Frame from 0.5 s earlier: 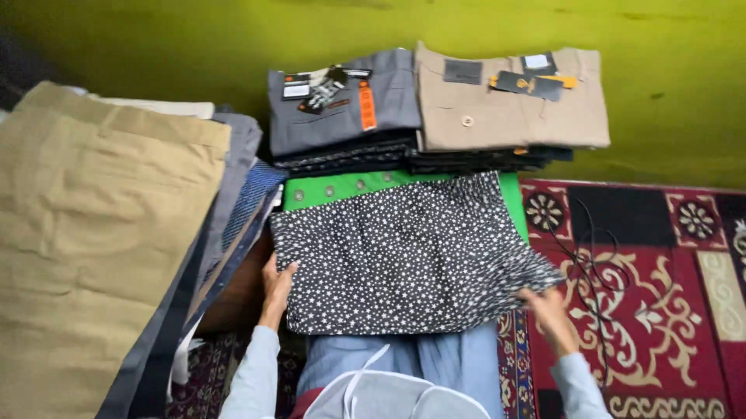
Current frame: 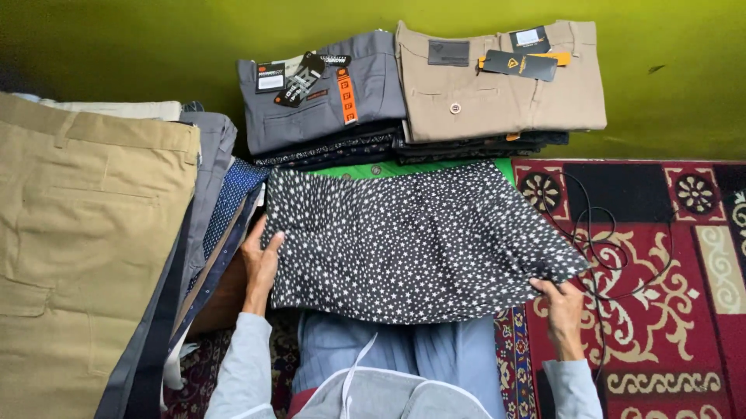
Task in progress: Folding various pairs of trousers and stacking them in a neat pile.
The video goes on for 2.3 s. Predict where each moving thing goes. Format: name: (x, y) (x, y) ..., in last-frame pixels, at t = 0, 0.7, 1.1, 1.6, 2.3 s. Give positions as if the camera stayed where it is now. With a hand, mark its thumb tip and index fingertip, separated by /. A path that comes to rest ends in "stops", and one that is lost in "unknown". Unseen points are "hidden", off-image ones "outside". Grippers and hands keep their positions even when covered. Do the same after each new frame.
left hand: (282, 237)/(270, 215) (313, 220)/(314, 201) (313, 207)/(312, 190) (291, 196)/(295, 186) (293, 198)/(291, 199)
right hand: (533, 280)/(538, 279) (511, 251)/(540, 229) (493, 217)/(511, 205) (506, 211)/(520, 202) (414, 230)/(426, 207)

